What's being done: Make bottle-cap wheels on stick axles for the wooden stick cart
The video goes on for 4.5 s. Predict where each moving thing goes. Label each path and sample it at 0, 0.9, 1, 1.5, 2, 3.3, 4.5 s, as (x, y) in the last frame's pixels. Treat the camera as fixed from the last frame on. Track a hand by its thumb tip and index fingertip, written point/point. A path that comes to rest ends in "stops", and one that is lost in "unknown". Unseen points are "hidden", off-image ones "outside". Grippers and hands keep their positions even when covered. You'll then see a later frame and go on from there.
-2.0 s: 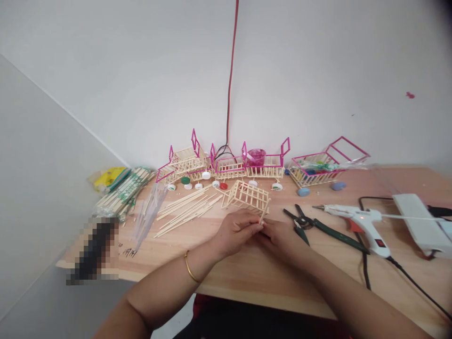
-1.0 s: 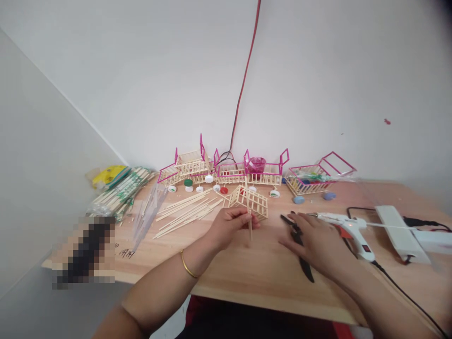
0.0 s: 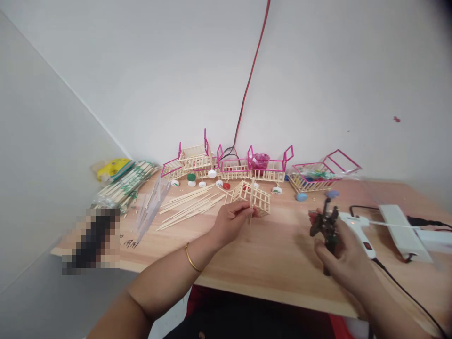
green-handled cutting pliers: (328, 232) (282, 229) (280, 229) (280, 229) (281, 229) (276, 227) (275, 227)
small bunch of wooden sticks: (251, 203) (266, 217) (266, 220) (270, 223) (274, 218) (271, 215) (269, 215)
left hand: (255, 210)/(259, 214) (265, 225)/(270, 231) (265, 226)/(270, 232) (267, 228)/(269, 239) (269, 226)/(268, 228) (269, 224)/(265, 226) (269, 223)/(263, 227)
right hand: (314, 237)/(315, 213) (289, 242)/(278, 217) (288, 242)/(277, 217) (287, 244)/(276, 220) (285, 244)/(278, 227) (283, 244)/(276, 232) (282, 244)/(275, 235)

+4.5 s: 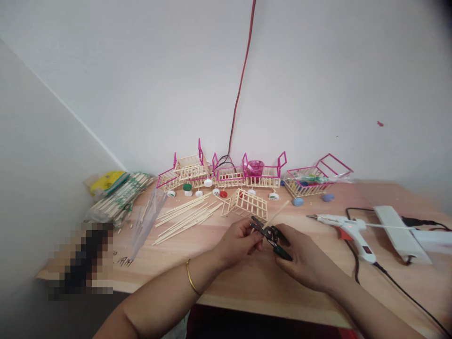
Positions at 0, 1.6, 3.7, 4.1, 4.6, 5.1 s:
green-handled cutting pliers: (272, 237) (303, 228) (303, 238) stops
small bunch of wooden sticks: (267, 224) (255, 214) (230, 222) (235, 219) (248, 232) (224, 217)
left hand: (267, 232)/(261, 236) (255, 220)/(256, 224) (239, 205)/(237, 203) (240, 208)/(239, 206) (256, 219)/(257, 221) (226, 196)/(228, 204)
right hand: (281, 253)/(274, 244) (294, 230)/(305, 217) (231, 198)/(227, 204) (260, 205)/(254, 203) (260, 217)/(260, 215) (263, 232)/(265, 232)

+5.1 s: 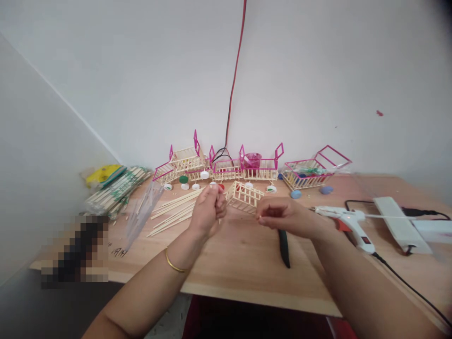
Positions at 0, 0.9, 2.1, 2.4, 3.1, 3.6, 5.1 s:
small bunch of wooden sticks: (218, 205) (235, 209) (237, 210) (235, 212) (241, 203) (240, 210) (238, 206)
left hand: (221, 185)/(222, 193) (239, 201)/(243, 201) (231, 193)/(233, 197) (231, 195)/(227, 202) (230, 189)/(232, 183) (235, 196)/(236, 189) (237, 197)/(236, 197)
right hand: (257, 220)/(260, 221) (239, 226)/(246, 224) (243, 225)/(248, 224) (242, 228)/(248, 231) (244, 218)/(248, 223) (242, 223)/(247, 220) (247, 230)/(244, 221)

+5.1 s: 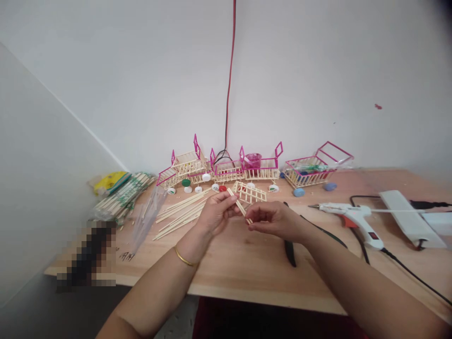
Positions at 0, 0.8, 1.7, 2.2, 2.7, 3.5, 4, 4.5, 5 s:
green-handled cutting pliers: (302, 224) (302, 224) (302, 224) (302, 224) (302, 224) (289, 226) (310, 219) (266, 217) (266, 220)
small bunch of wooden sticks: (240, 206) (240, 208) (237, 208) (236, 205) (236, 205) (254, 217) (253, 215) (249, 210) (251, 214)
left hand: (238, 197)/(237, 197) (241, 199)/(239, 200) (235, 194)/(238, 195) (236, 196)/(240, 198) (236, 197)/(239, 199) (254, 216)/(260, 221) (256, 215)/(261, 223) (252, 213)/(258, 221) (251, 216)/(258, 226)
right hand: (250, 229)/(247, 221) (249, 230)/(245, 226) (248, 229)/(243, 226) (243, 227)/(240, 229) (244, 226)/(239, 229) (288, 245)/(293, 218) (305, 229)/(296, 205) (278, 227)/(260, 199) (275, 228)/(260, 202)

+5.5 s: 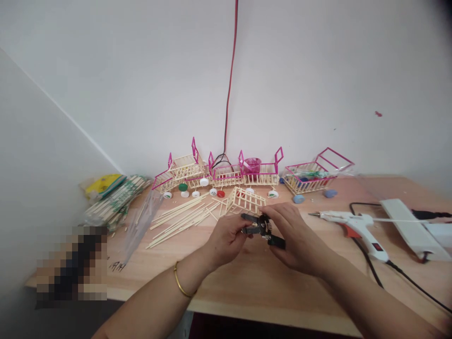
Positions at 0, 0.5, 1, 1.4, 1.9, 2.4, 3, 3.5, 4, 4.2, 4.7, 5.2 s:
green-handled cutting pliers: (266, 230) (267, 230) (283, 215) (294, 237) (296, 247) (307, 227) stops
small bunch of wooden sticks: (251, 224) (254, 225) (252, 222) (239, 227) (246, 229) (248, 222) (241, 228) (238, 223) (251, 236) (253, 229) (249, 225) (247, 224)
left hand: (248, 229)/(256, 238) (253, 229)/(257, 238) (253, 223)/(258, 231) (242, 210)/(244, 212) (241, 209)/(239, 207) (244, 211)/(242, 208) (239, 206)/(239, 206) (235, 203)/(237, 202) (250, 217)/(242, 221) (245, 213)/(239, 218) (257, 227)/(252, 229) (254, 226)/(255, 228)
right hand: (275, 240)/(258, 211) (276, 236)/(261, 213) (285, 227)/(273, 199) (308, 250)/(280, 221) (291, 246)/(278, 228) (259, 225)/(261, 229) (269, 203)/(270, 203) (263, 223)/(266, 221) (250, 248)/(248, 246) (255, 245)/(258, 245) (252, 236)/(258, 243) (252, 236)/(255, 243)

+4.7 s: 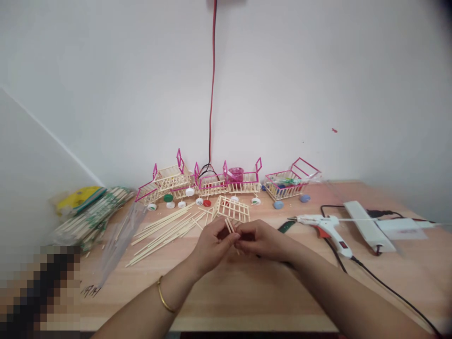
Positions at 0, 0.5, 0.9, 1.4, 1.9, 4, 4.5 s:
left hand: (240, 235)/(236, 237) (237, 234)/(238, 236) (236, 229)/(237, 227) (236, 229)/(230, 234) (235, 227)/(235, 231) (236, 233)/(231, 242) (236, 234)/(232, 242)
right hand: (235, 244)/(241, 251) (236, 244)/(240, 251) (239, 250)/(244, 253) (239, 255)/(251, 259) (240, 255)/(251, 259) (280, 181)/(281, 176) unknown

